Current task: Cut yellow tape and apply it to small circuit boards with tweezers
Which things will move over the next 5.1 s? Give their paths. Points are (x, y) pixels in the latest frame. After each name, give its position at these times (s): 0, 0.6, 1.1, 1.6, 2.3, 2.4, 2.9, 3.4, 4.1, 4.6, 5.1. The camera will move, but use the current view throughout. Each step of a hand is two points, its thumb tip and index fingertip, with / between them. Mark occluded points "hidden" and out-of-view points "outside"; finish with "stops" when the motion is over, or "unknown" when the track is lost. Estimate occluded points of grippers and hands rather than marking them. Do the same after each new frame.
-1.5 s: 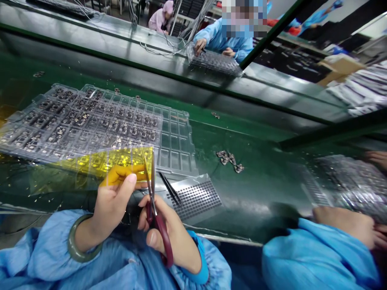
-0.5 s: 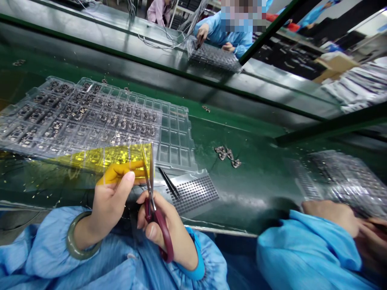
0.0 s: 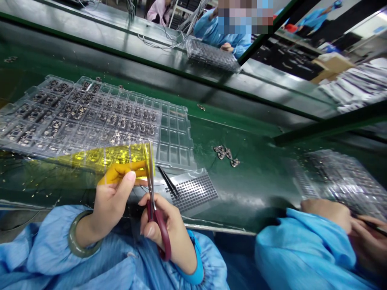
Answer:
maroon-handled scissors: (153, 205) (154, 204) (158, 205) (161, 201) (162, 198) (162, 198) (160, 199) (163, 206) (153, 205) (151, 203) (151, 201)
yellow translucent tape sheet: (98, 164) (97, 173) (96, 176) (97, 176) (97, 176) (96, 175) (97, 176) (97, 162) (100, 163) stops
left hand: (134, 169)/(137, 172) (136, 178)/(143, 181) (140, 184)/(148, 186) (143, 190)/(147, 188) (143, 191)/(154, 193) (143, 191)/(155, 191) (143, 192)/(154, 189) (142, 181)/(144, 188) (146, 172)/(143, 201) unknown
right hand: (143, 232)/(140, 207) (143, 235)/(140, 208) (150, 234)/(144, 205) (150, 230)/(141, 199) (151, 227)/(141, 197) (152, 227)/(142, 198) (149, 228)/(141, 198) (161, 239)/(143, 202) (144, 240)/(135, 202) (138, 235)/(134, 200) (139, 230)/(136, 200)

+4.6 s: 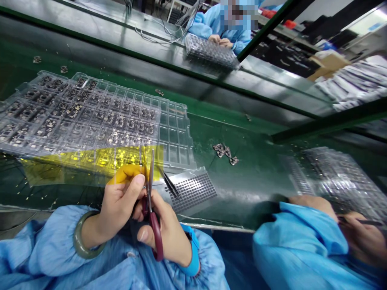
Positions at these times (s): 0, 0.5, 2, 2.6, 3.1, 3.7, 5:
maroon-handled scissors: (150, 205) (150, 202) (156, 195) (158, 194) (159, 196) (167, 199) (155, 205)
yellow translucent tape sheet: (97, 164) (97, 164) (100, 169) (101, 168) (101, 169) (110, 167) (107, 166)
right hand: (138, 240)/(133, 201) (138, 234)/(135, 201) (143, 222)/(142, 206) (148, 220)/(143, 201) (146, 223)/(143, 205) (159, 230)/(153, 210) (146, 246)/(141, 200)

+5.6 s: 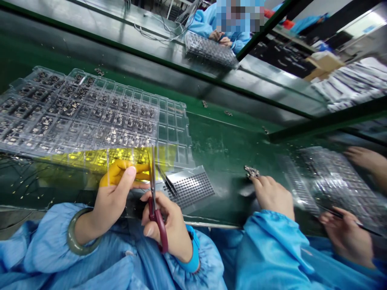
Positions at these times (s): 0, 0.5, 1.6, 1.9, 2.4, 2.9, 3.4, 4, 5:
maroon-handled scissors: (154, 201) (153, 197) (156, 193) (158, 195) (158, 192) (154, 208) (145, 203) (141, 205) (146, 199)
yellow translucent tape sheet: (105, 165) (106, 167) (106, 172) (107, 172) (106, 173) (95, 161) (96, 163) (94, 164) (100, 165)
left hand: (135, 166)/(134, 167) (136, 167)/(135, 169) (138, 172)/(142, 181) (141, 175)/(149, 177) (142, 176)/(148, 182) (128, 162)/(135, 167) (130, 162)/(137, 168) (122, 160)/(139, 168) (128, 163)/(144, 172)
right hand: (142, 235)/(141, 202) (141, 230)/(141, 200) (142, 219)/(141, 195) (149, 221)/(147, 207) (147, 217)/(148, 206) (149, 249)/(137, 204) (134, 241)/(129, 198) (129, 248)/(126, 198) (126, 234)/(133, 202)

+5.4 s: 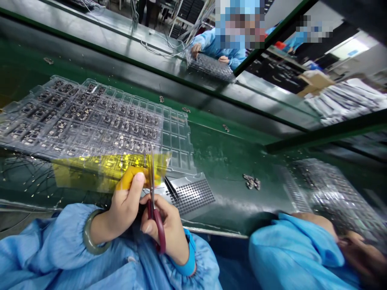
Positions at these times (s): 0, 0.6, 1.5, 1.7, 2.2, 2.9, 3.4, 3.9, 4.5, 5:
maroon-handled scissors: (152, 203) (156, 203) (160, 199) (160, 199) (166, 202) (163, 217) (154, 211) (154, 210) (152, 205) (154, 201)
yellow translucent tape sheet: (110, 172) (115, 177) (117, 179) (117, 179) (118, 177) (115, 172) (112, 172) (112, 171) (115, 173) (117, 176)
left hand: (140, 173)/(148, 183) (146, 184)/(154, 192) (149, 187)/(153, 204) (149, 188)/(152, 204) (139, 188)/(154, 197) (133, 170)/(139, 171) (133, 173)/(137, 174) (133, 173)/(135, 179) (132, 175)/(139, 174) (139, 176)/(140, 189)
right hand: (142, 232)/(140, 206) (147, 236)/(140, 204) (153, 229)/(150, 213) (148, 229)/(151, 214) (158, 229)/(153, 213) (163, 256)/(144, 210) (148, 249)/(139, 207) (150, 242)/(138, 209) (143, 237)/(139, 208) (147, 229)/(139, 203)

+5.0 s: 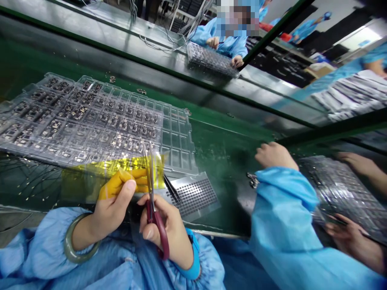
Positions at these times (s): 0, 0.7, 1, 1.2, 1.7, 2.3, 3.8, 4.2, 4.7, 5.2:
maroon-handled scissors: (152, 204) (157, 201) (157, 199) (157, 198) (158, 197) (148, 217) (149, 207) (150, 206) (150, 205) (153, 205)
yellow translucent tape sheet: (112, 178) (114, 182) (113, 182) (114, 181) (114, 181) (109, 167) (111, 172) (112, 172) (113, 173) (116, 176)
left hand: (136, 178)/(137, 191) (138, 185)/(145, 186) (138, 186)/(146, 189) (138, 187)/(148, 188) (138, 187)/(149, 189) (129, 171)/(135, 186) (136, 170)/(140, 188) (136, 172)/(143, 185) (139, 172)/(148, 182) (145, 177)/(150, 190)
right hand: (143, 236)/(137, 205) (148, 237)/(141, 209) (149, 235)/(141, 207) (148, 232)/(144, 210) (147, 231)/(144, 210) (142, 264)/(134, 212) (140, 246)/(134, 208) (141, 245)/(134, 205) (139, 244)/(136, 207) (145, 239)/(137, 207)

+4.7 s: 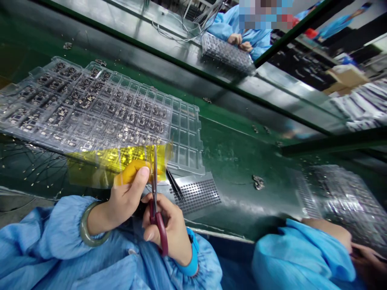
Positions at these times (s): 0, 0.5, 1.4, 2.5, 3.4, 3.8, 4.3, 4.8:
maroon-handled scissors: (155, 201) (159, 202) (159, 200) (162, 194) (163, 195) (165, 197) (171, 202) (155, 208)
yellow translucent tape sheet: (119, 166) (122, 170) (125, 172) (126, 171) (126, 171) (128, 170) (113, 160) hidden
left hand: (146, 168)/(154, 178) (152, 173)/(155, 187) (152, 180)/(156, 197) (156, 178)/(155, 197) (157, 181)/(154, 198) (156, 183)/(158, 196) (139, 170)/(144, 176) unknown
right hand: (144, 241)/(140, 202) (150, 237)/(141, 202) (153, 240)/(139, 198) (156, 223)/(143, 196) (157, 222)/(149, 204) (160, 223)/(151, 206) (171, 233)/(151, 201) (149, 245)/(138, 201)

